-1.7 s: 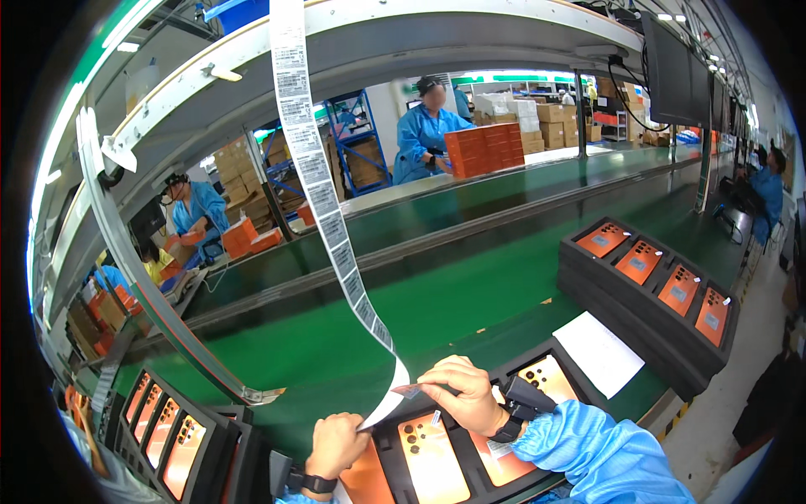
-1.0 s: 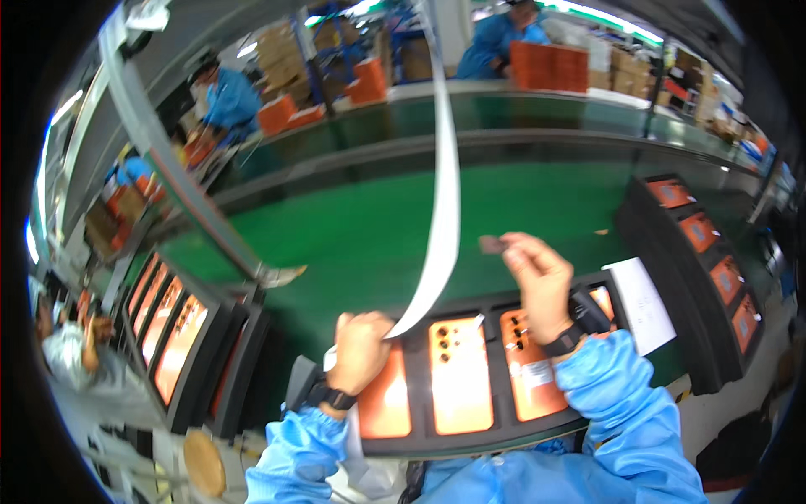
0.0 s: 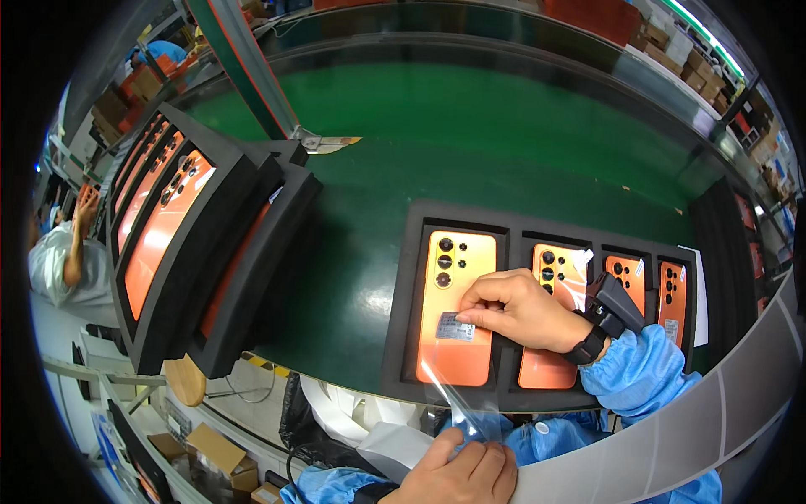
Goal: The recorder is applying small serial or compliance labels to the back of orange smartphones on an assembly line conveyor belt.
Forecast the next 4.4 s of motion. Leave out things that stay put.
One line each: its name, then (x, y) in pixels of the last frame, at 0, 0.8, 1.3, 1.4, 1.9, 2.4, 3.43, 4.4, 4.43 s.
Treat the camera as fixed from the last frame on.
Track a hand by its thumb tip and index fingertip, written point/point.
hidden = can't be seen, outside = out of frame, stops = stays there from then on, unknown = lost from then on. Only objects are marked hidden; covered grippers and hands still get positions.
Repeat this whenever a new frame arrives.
long white label strip: (693, 428) (692, 428) (691, 428) (693, 428) (690, 425) (681, 420) (421, 35) outside outside
black foam tray of orange phones: (535, 309) (535, 309) (535, 309) (535, 309) (535, 309) (535, 309) (535, 309) (614, 270) (632, 264)
small silver label: (456, 326) (459, 327) (455, 329) (460, 327) (457, 330) (452, 327) (429, 316) (452, 234) (485, 210)
clear protective film: (453, 403) (463, 397) (459, 398) (463, 396) (459, 397) (453, 397) (434, 305) (489, 213) (520, 197)
left hand: (492, 476)/(496, 461) (494, 477)/(499, 463) (490, 474)/(497, 460) (492, 473)/(500, 458) (492, 474)/(498, 461) (488, 474)/(494, 461) (371, 221)/(354, 256) (382, 216)/(380, 201) (388, 185)/(386, 175)
right hand: (463, 318)/(468, 310) (464, 317)/(469, 311) (462, 318)/(466, 312) (466, 316)/(470, 311) (462, 318)/(467, 313) (455, 336)/(468, 306) unknown

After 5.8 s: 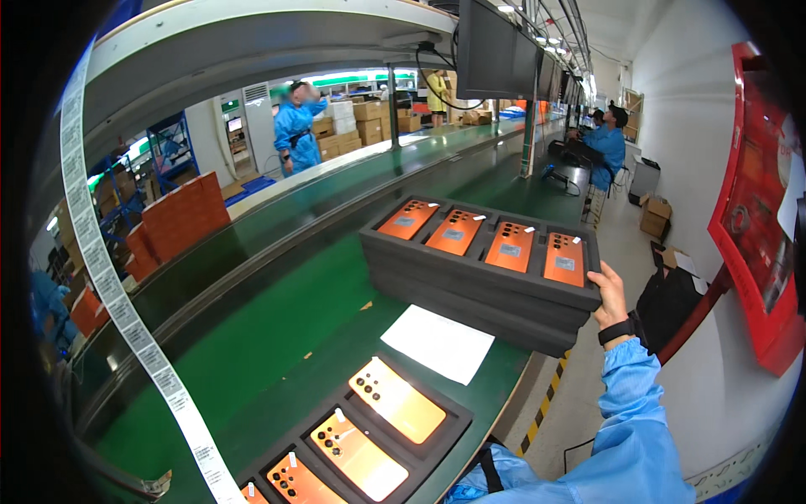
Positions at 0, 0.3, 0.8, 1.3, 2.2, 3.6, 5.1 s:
long white label strip: (132, 328) (143, 298) (151, 348) (192, 395) (150, 356) (252, 331) (382, 498)
small silver label: hidden hidden hidden outside outside (414, 360) (408, 426)
clear protective film: (398, 401) (398, 401) (398, 401) (398, 401) (398, 401) (401, 407) (449, 467)
left hand: outside outside outside outside (281, 472)/(293, 456) (383, 374)/(378, 380) (486, 486)/(481, 467)
right hand: (589, 274)/(590, 257) (553, 289)/(540, 278) outside outside/(294, 490) (324, 498)/(307, 485) (423, 353)/(422, 346) (402, 421)/(409, 415)

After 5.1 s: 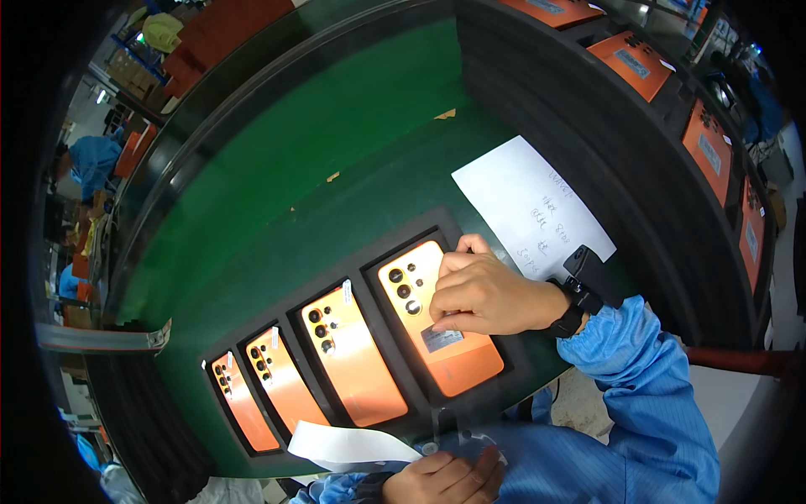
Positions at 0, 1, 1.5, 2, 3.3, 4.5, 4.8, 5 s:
long white label strip: (359, 445) (360, 448) (360, 448) (359, 448) (209, 207) (147, 261) (272, 175) (278, 147)
small silver label: hidden hidden hidden hidden (313, 391) (299, 378) (388, 322) (398, 310)
clear protective film: (463, 426) (466, 425) (466, 425) (466, 424) (435, 336) stops
left hand: (485, 483)/(496, 463) (484, 478)/(498, 459) (485, 477)/(499, 458) (486, 477)/(499, 457) (343, 408)/(364, 378) (242, 339)/(253, 314) (341, 306)/(358, 284) (359, 292)/(373, 276)
right hand: (438, 326)/(451, 321) (444, 333)/(456, 326) (444, 333)/(454, 324) (449, 340)/(451, 325) (343, 403)/(307, 361) (328, 389)/(323, 387) (413, 330)/(413, 315) (422, 310)/(418, 300)

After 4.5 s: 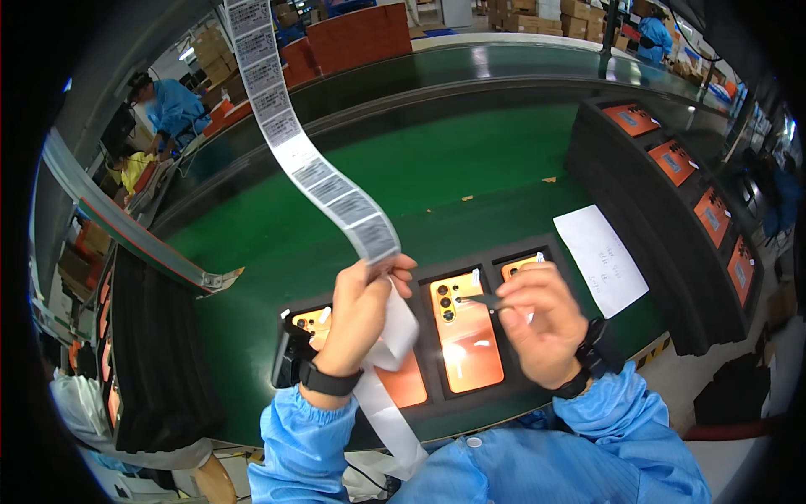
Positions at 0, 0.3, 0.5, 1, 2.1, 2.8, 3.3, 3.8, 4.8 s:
long white label strip: (321, 183) (435, 176) (440, 160) (465, 127) (436, 174) (443, 144) (451, 125) (403, 178) (645, 377)
small silver label: (479, 300) (547, 271) (543, 272) (541, 268) (530, 258) (521, 246) (523, 242) (524, 250) (467, 350)
clear protective film: (466, 333) (466, 333) (466, 333) (466, 333) (466, 333) (481, 330) (482, 325) (486, 346) (492, 414)
left hand: (391, 282)/(408, 266) (457, 292)/(474, 279) (470, 287)/(482, 278) (479, 287)/(474, 290) (466, 286)/(469, 280) (451, 287)/(449, 275) (467, 275)/(461, 276) (461, 325)/(470, 316) (543, 464)/(537, 450)
right hand: (497, 313)/(505, 302) (558, 280)/(567, 264) (554, 278)/(559, 267) (559, 268)/(558, 263) (547, 266)/(546, 258) (523, 256)/(521, 251) (523, 256)/(521, 251) (522, 261)/(522, 256) (473, 344)/(477, 339)

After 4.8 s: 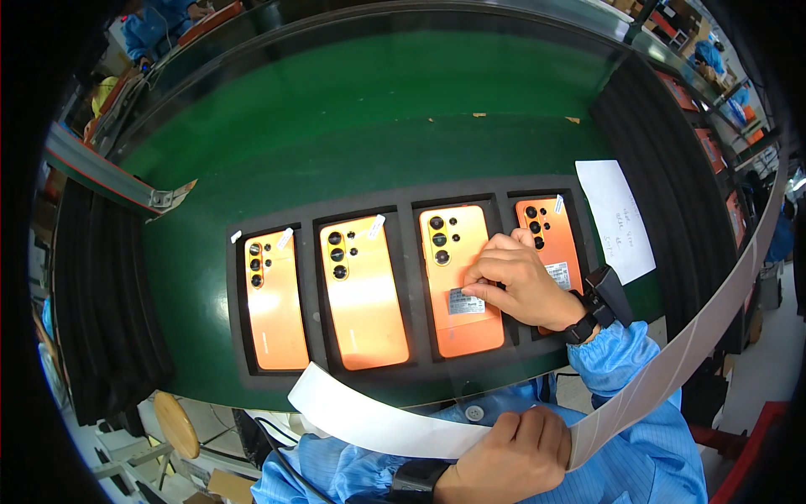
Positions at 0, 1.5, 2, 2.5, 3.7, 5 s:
long white label strip: (667, 372) hidden hidden (673, 362) (531, 49) (219, 101)
clear protective film: (485, 384) hidden hidden (482, 380) (463, 283) (460, 264)
right hand: (467, 292)/(472, 286) (466, 290)/(471, 284) (467, 289)/(473, 285) (467, 304)/(463, 282) (596, 197)/(595, 177) (339, 310)/(319, 287)

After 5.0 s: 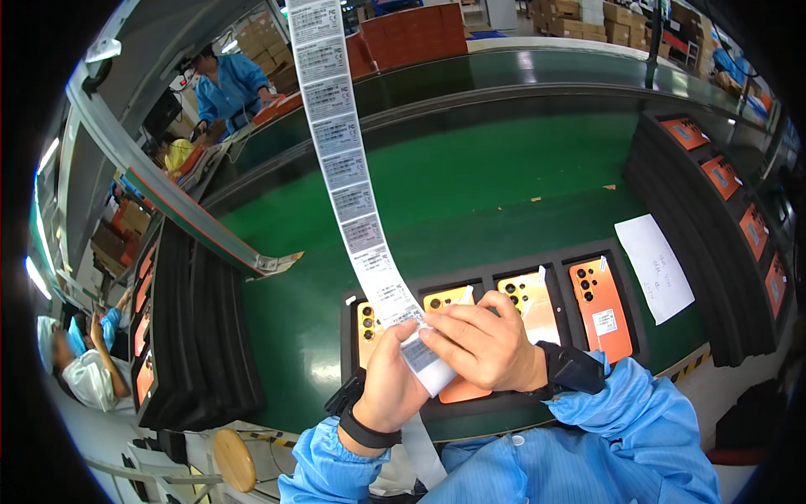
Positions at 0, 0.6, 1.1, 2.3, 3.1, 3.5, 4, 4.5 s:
long white label strip: (353, 202) (439, 167) (462, 161) (652, 337) (659, 334) (660, 333) (661, 334) (583, 261)
small silver label: (419, 353) (515, 256) (532, 250) (462, 361) stops
clear protective film: (453, 315) (457, 350) (463, 355) (464, 419) (465, 419) (466, 419) (466, 414) (464, 392)
left hand: (407, 323)/(439, 306) (436, 292)/(451, 285) (467, 296)/(468, 294) (512, 470)/(504, 464) (514, 472)/(506, 468) (514, 472)/(506, 467) (516, 469)/(506, 464) (498, 449)/(490, 443)
right hand: (444, 348)/(432, 331) (530, 268)/(535, 244) (549, 255)/(549, 241) (465, 354)/(469, 350) (467, 351)/(472, 350) (466, 351)/(471, 350) (467, 361)/(470, 349) (466, 348)/(450, 309)

